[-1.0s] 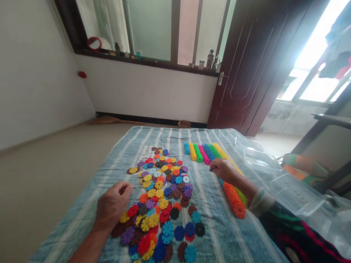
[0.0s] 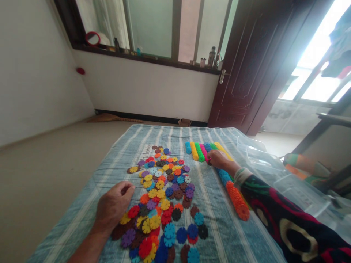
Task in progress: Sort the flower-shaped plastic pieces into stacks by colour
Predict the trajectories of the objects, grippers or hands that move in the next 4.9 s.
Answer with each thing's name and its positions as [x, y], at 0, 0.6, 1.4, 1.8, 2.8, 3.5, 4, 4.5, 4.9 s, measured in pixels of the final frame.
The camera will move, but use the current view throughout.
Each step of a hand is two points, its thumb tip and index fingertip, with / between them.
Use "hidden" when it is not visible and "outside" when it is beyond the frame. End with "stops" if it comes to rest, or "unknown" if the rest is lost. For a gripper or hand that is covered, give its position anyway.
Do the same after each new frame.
brown flower-shaped plastic piece: [195, 211] [195, 211] [195, 211] [195, 211] [195, 211] [196, 210] [188, 205] [181, 197] [181, 195]
right hand: [207, 163]/[207, 158] [207, 163]/[209, 159] [188, 187]/[187, 189] [203, 214]/[202, 214] [204, 228]/[205, 226] [195, 215]/[196, 213] [194, 205]/[187, 208] [190, 201]/[182, 201] [190, 202]/[186, 209]

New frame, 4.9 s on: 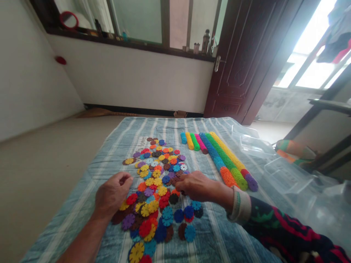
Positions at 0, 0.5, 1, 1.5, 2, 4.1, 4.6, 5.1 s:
brown flower-shaped plastic piece: [176, 183] [201, 156] [204, 151] stops
right hand: [185, 188]/[182, 194] [203, 159]/[200, 161] [207, 152]/[203, 154] [205, 152]/[203, 152] [203, 150]/[202, 153] [177, 188]/[177, 199] [184, 189]/[181, 198] [183, 185]/[182, 186]

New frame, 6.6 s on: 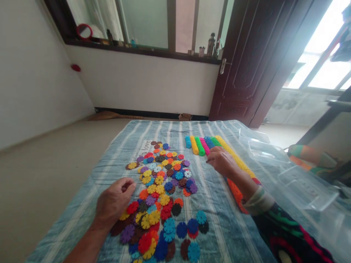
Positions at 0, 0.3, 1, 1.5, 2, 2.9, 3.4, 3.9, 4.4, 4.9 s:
brown flower-shaped plastic piece: [208, 161] [210, 157] [210, 157] [212, 157] stops
brown flower-shaped plastic piece: hidden hidden [182, 183] [182, 183] [181, 183] [196, 193] [204, 195] stops
left hand: [134, 185]/[133, 186] [134, 185]/[132, 185] [133, 186]/[132, 186] [134, 185]/[133, 186] [134, 185]/[133, 186] [137, 182]/[137, 184] [183, 206]/[180, 200] [184, 207]/[181, 201] [180, 206]/[182, 199] [183, 205]/[184, 202]
right hand: [207, 162]/[205, 164] [212, 158]/[209, 161] [213, 158]/[210, 160] [206, 164]/[204, 164] [179, 184]/[185, 185] [198, 195]/[200, 197] [206, 197]/[208, 197] [207, 195]/[210, 197] [206, 193]/[209, 195] [206, 192]/[209, 195]

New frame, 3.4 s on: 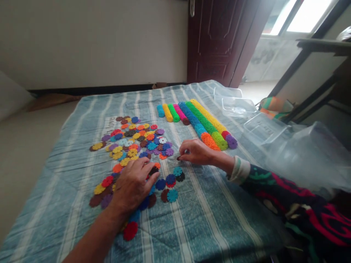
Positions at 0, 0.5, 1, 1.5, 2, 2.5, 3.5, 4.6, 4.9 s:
brown flower-shaped plastic piece: [179, 159] [179, 158] [178, 158] [179, 157] [180, 157] [180, 159] [167, 164] stops
left hand: [156, 172]/[155, 168] [158, 172]/[156, 168] [153, 172]/[156, 167] [155, 171]/[158, 169] [157, 170]/[158, 170] [156, 173]/[159, 171] [145, 163]/[148, 157] [157, 162]/[162, 162] [159, 163]/[165, 163]
right hand: [179, 159]/[181, 159] [180, 158]/[183, 158] [179, 156]/[182, 157] [179, 155]/[182, 157] [179, 155]/[182, 157] [179, 157]/[182, 159] [166, 163]/[167, 164] stops

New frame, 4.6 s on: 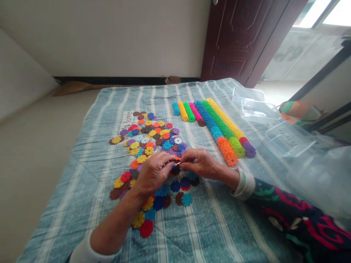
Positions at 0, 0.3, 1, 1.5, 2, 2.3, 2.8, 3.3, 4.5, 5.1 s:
brown flower-shaped plastic piece: [179, 164] [180, 164] [182, 164] [178, 159] [199, 124] stops
left hand: [173, 162]/[178, 162] [176, 163]/[181, 164] [180, 166]/[185, 167] [175, 162]/[179, 165] [142, 145]/[144, 146] [133, 145]/[136, 145] [132, 146]/[134, 145] [135, 148]/[138, 148] [157, 175]/[157, 175] [164, 169]/[167, 168]
right hand: [180, 166]/[181, 166] [181, 165]/[182, 167] [183, 165]/[181, 166] [182, 155]/[180, 157] [201, 124]/[199, 127] [201, 125]/[200, 127] [201, 125]/[199, 126] [202, 126]/[199, 128] [190, 166]/[191, 170] [181, 171]/[181, 173]

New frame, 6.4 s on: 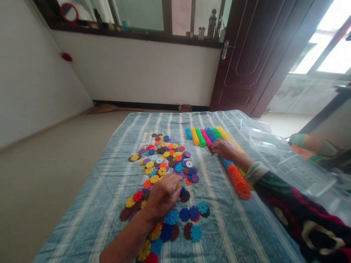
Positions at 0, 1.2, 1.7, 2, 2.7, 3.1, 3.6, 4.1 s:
brown flower-shaped plastic piece: hidden hidden hidden hidden [158, 210] [179, 173] [216, 142] [212, 149]
left hand: [178, 186]/[183, 183] [155, 178]/[152, 184] [145, 169]/[145, 175] [145, 169]/[145, 174] [146, 170]/[145, 173] [146, 169]/[145, 172] [144, 167]/[143, 170] [144, 168]/[143, 170]
right hand: [213, 150]/[214, 154] [185, 194]/[188, 200] [158, 214]/[159, 210] [166, 203]/[167, 206] [157, 215]/[157, 216] [175, 177]/[177, 179] [215, 143]/[213, 146] [215, 149]/[213, 153]

